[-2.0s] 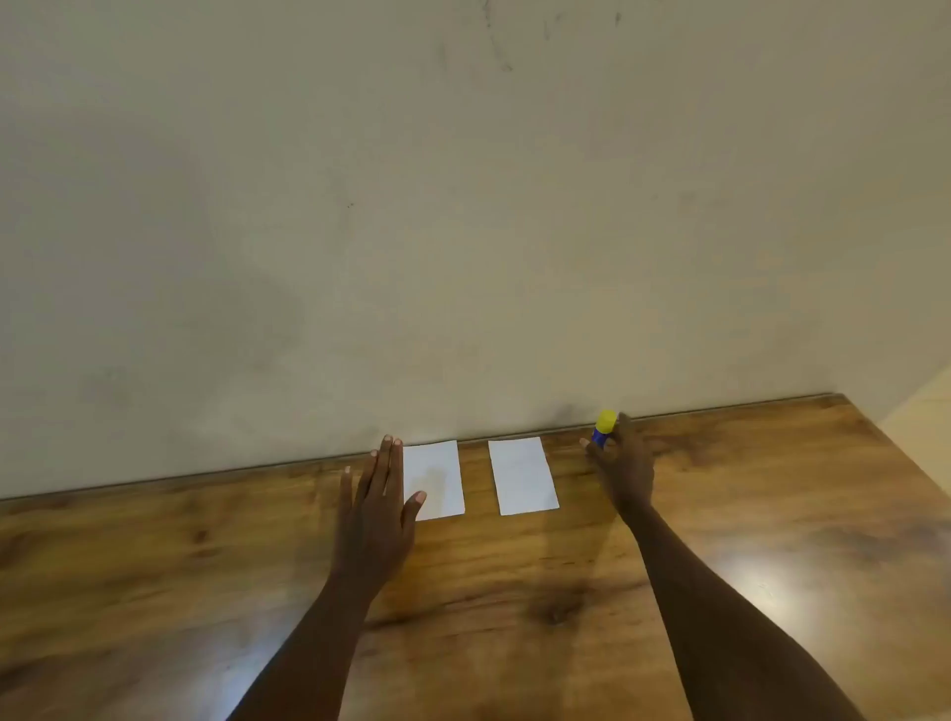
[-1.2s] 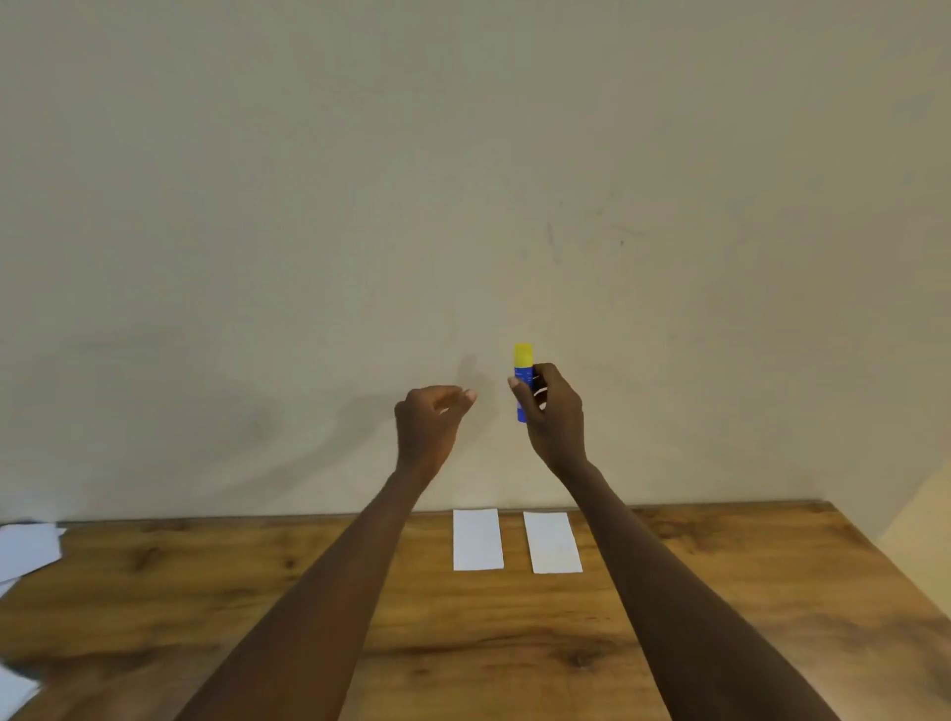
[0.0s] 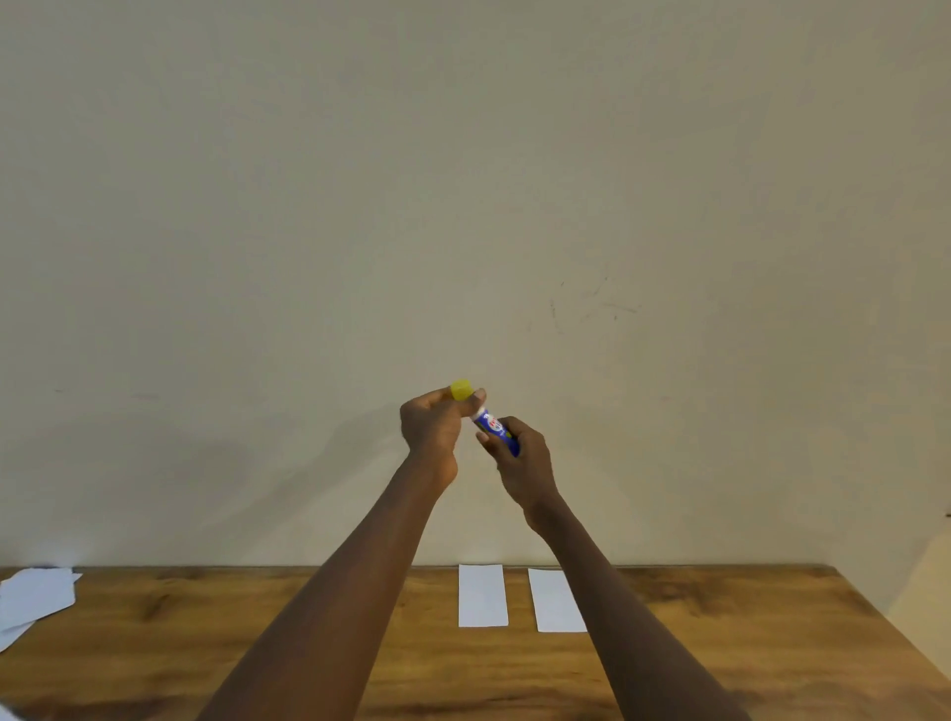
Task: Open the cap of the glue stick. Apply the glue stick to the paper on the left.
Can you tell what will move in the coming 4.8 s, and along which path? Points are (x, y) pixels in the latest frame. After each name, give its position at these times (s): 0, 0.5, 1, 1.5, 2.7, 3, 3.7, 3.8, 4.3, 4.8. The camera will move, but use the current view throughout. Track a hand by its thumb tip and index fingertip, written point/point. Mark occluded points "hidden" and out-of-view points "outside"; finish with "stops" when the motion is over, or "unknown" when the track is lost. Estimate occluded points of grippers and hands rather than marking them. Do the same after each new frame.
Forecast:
blue glue stick: (495, 428) (505, 417) (510, 410) (517, 408) (510, 420) stops
yellow glue stick cap: (462, 391) (449, 400) (456, 378) (468, 368) (454, 380) (459, 375) stops
left hand: (480, 392)/(469, 388) (461, 393)/(474, 396) (511, 390)/(478, 378) (517, 382)/(489, 371) (506, 392)/(476, 380) (508, 392)/(479, 379) (513, 392)/(484, 376) stops
right hand: (482, 426)/(482, 439) (497, 420)/(492, 423) (501, 424)/(511, 413) (536, 426)/(530, 411) (535, 424)/(495, 437) (530, 424)/(492, 451) (513, 435)/(498, 441) (517, 434)/(493, 448) (526, 431)/(497, 447) (533, 433)/(497, 451)

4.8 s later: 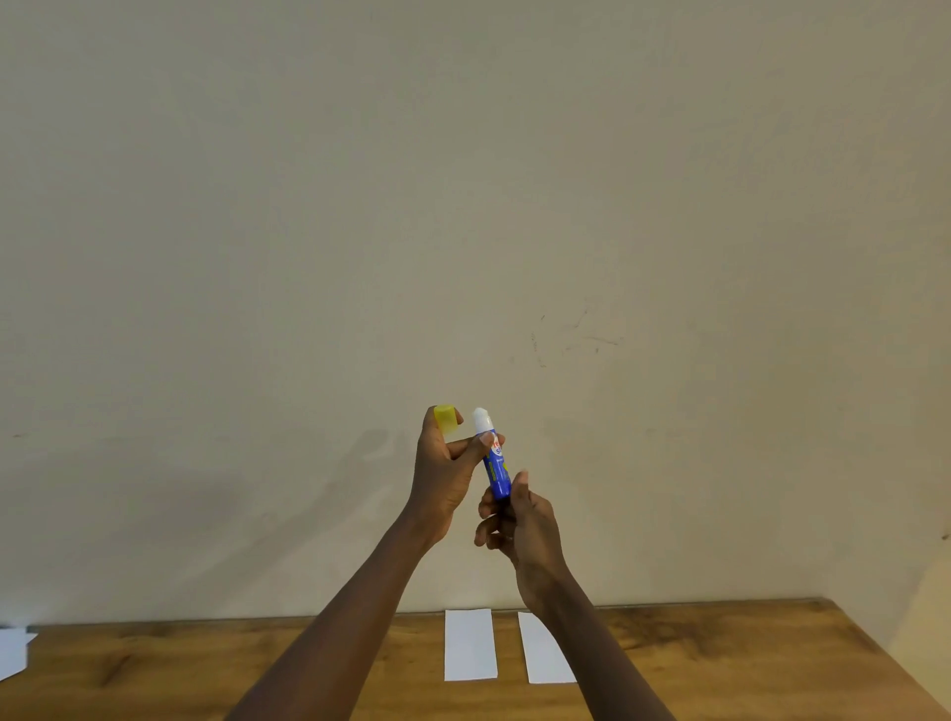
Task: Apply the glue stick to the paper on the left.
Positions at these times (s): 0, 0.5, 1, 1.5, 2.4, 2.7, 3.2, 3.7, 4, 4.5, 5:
blue glue stick: (493, 459) (494, 460) (492, 461) (493, 464) (503, 519) (504, 567) (497, 645) (468, 654) outside (486, 712) (489, 703)
yellow glue stick cap: (444, 416) (444, 420) (442, 421) (445, 426) (453, 482) (457, 536) (409, 658) (405, 662) (406, 698) (414, 718) (421, 720)
small white paper: (470, 645) (470, 645) (470, 645) (470, 645) (470, 645) (470, 645) (470, 645) (463, 654) outside outside outside
left hand: (490, 430)/(468, 418) (490, 433)/(463, 418) (488, 434)/(461, 421) (491, 438)/(465, 426) (505, 500)/(470, 483) (498, 553)/(471, 542) (432, 674)/(411, 648) (427, 676)/(403, 651) (433, 718)/(403, 680) outside/(406, 702) outside/(412, 707)
right hand: (514, 473)/(478, 494) (510, 475)/(482, 491) (506, 479)/(486, 482) (491, 494)/(491, 487) (487, 531)/(506, 497) (490, 575)/(499, 547) (479, 636)/(488, 623) (452, 689)/(457, 644) outside/(461, 703) outside/(470, 693) (475, 703)/(471, 688)

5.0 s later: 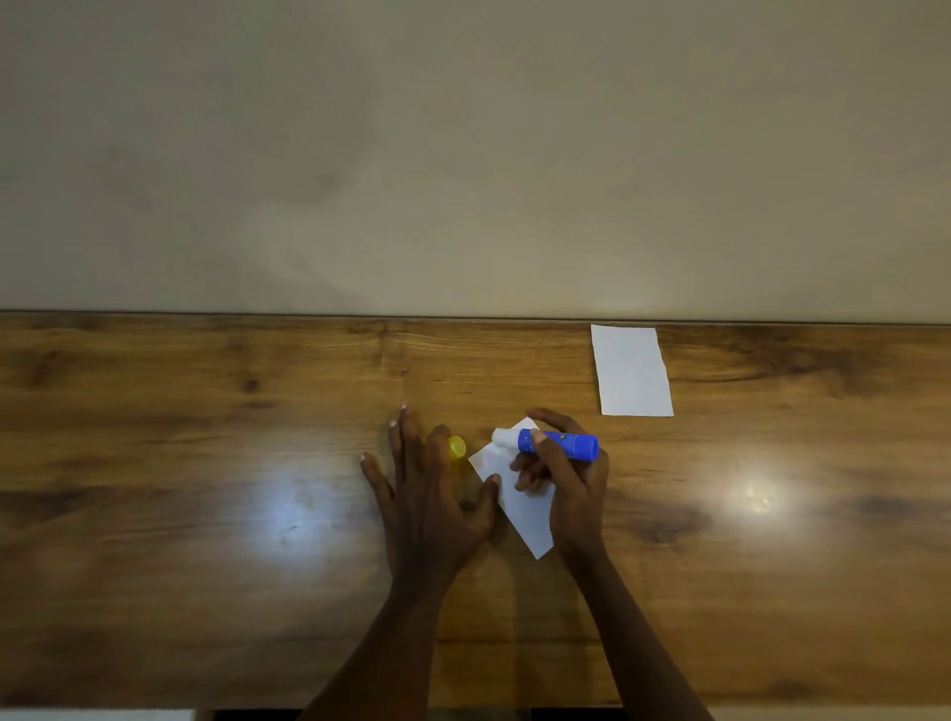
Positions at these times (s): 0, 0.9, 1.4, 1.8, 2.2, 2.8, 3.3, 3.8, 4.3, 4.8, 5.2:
blue glue stick: (550, 443) (516, 456) (536, 437) (564, 416) (612, 500) (612, 529) (578, 422) (570, 455) (507, 458) (578, 407) (610, 403)
small white paper: (523, 491) (533, 485) (526, 489) (532, 484) (533, 485) (537, 477) (535, 467) stops
right hand: (530, 440)/(526, 425) (485, 462)/(489, 447) (506, 444)/(513, 434) (532, 417)/(542, 408) (581, 516)/(609, 478) (543, 507)/(621, 491) (552, 449)/(558, 398) (541, 439)/(534, 427) (480, 470)/(484, 457) (548, 412)/(555, 397) (583, 401)/(588, 380)

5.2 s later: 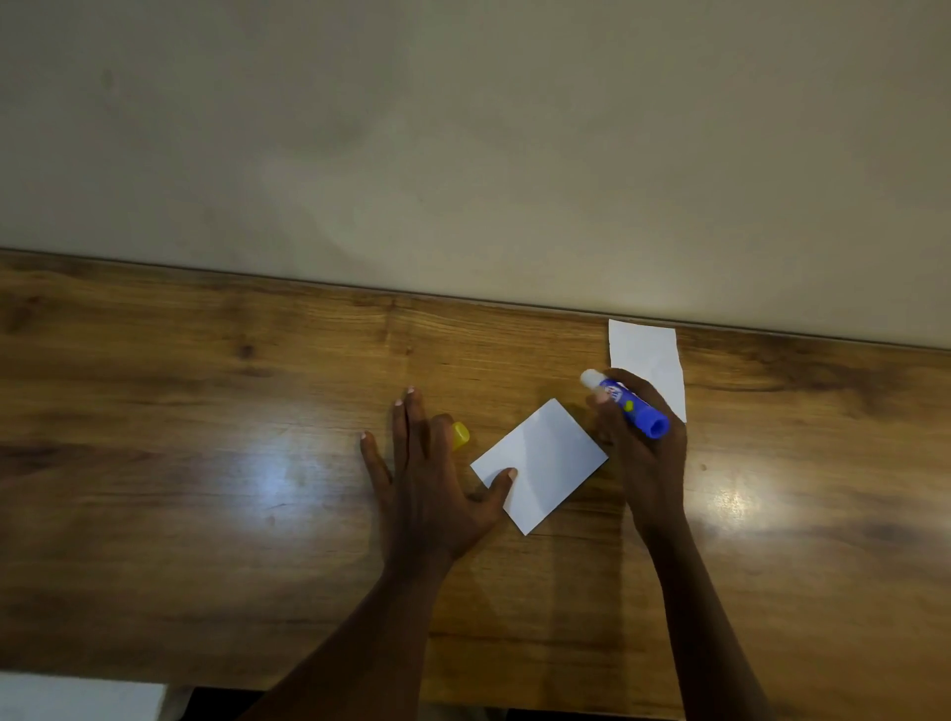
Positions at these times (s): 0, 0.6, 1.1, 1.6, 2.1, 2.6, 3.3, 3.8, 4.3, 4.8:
blue glue stick: (626, 404) (624, 502) (634, 430) (557, 433) (520, 436) (574, 397) (639, 476) (653, 447) (596, 418) (514, 465)
small white paper: (539, 465) (540, 458) (550, 457) (530, 461) (528, 467) (536, 461) (538, 462) (563, 430) (530, 464) (535, 461)
right hand: (597, 399)/(604, 378) (529, 484)/(613, 469) (582, 452)/(612, 410) (538, 420)/(543, 394) (505, 432)/(507, 429) (559, 386)/(560, 387) (553, 478)/(620, 453) (598, 447)/(644, 418) (549, 429)/(566, 405) (495, 466)/(505, 463)

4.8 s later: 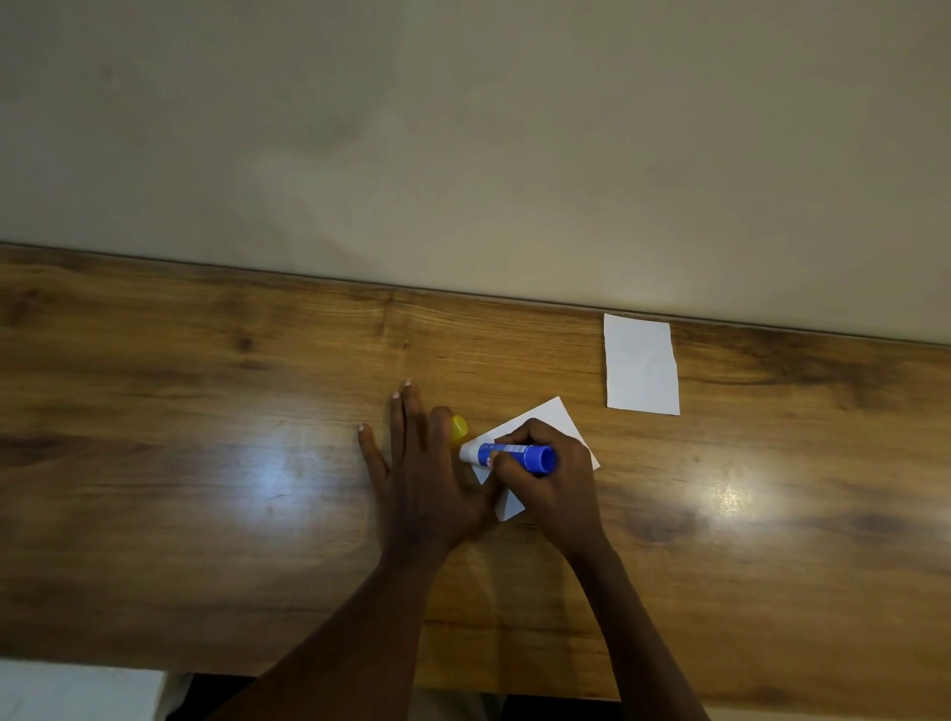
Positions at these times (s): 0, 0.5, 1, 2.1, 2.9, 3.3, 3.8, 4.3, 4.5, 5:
blue glue stick: (510, 456) (567, 428) (606, 410) (645, 425) (573, 425) (526, 425) (539, 419) (592, 418) (617, 442) (543, 481)
small white paper: (530, 453) (528, 461) (532, 461) (526, 433) (513, 466) (513, 472) (517, 470) (521, 469) (520, 467) (516, 456)
left hand: (505, 472)/(446, 408) (502, 466)/(445, 413) (501, 464)/(446, 415) (498, 451)/(447, 413) (503, 460)/(446, 406) (504, 464)/(448, 408) (503, 462)/(447, 409) (502, 462)/(446, 409) (503, 461)/(447, 407) (505, 451)/(438, 400)
right hand: (490, 458)/(500, 454) (545, 418)/(557, 418) (591, 399)/(598, 402) (570, 425)/(634, 396) (528, 422)/(556, 403) (509, 422)/(517, 421) (521, 416)/(528, 417) (576, 414)/(586, 406) (582, 450)/(607, 414) (513, 495)/(520, 440)

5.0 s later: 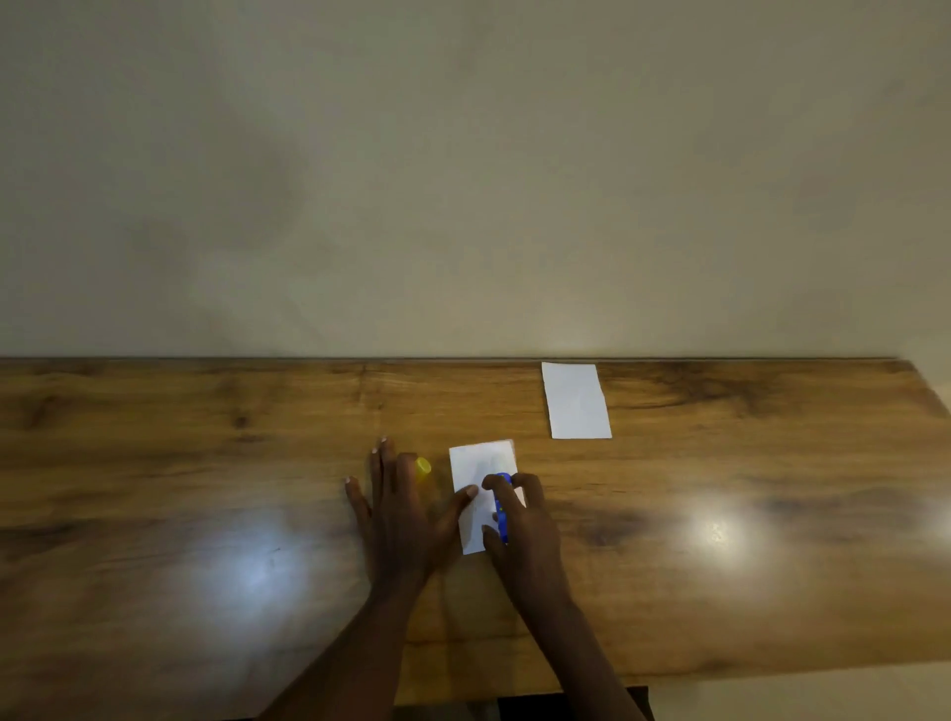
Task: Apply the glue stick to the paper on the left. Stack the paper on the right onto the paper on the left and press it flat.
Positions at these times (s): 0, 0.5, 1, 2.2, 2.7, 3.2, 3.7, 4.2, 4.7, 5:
blue glue stick: (504, 504) (534, 500) (736, 461) (729, 478) stops
yellow glue stick cap: (422, 467) (393, 454) (640, 456) (671, 480) stops
small white paper: (486, 495) (492, 497) (491, 518) stops
small white paper: (575, 400) (575, 400) (575, 400) (575, 400) (574, 411) (515, 477) (495, 489) stops
left hand: (471, 483)/(411, 449) (412, 456)/(406, 444) (653, 458)/(638, 425) (556, 418)/(540, 392) (554, 440)/(543, 401) (425, 492)/(408, 446) (442, 490)/(426, 442) (449, 493)/(437, 443) (456, 494)/(439, 443) (470, 499)/(449, 442)
right hand: (482, 522)/(482, 473) (503, 494)/(515, 471) (709, 468)/(725, 441) (621, 410)/(633, 382) (585, 414)/(603, 409) (533, 490)/(541, 475) (515, 492)/(527, 475) (510, 488)/(521, 475) (510, 493)/(523, 477) (503, 493)/(527, 470)

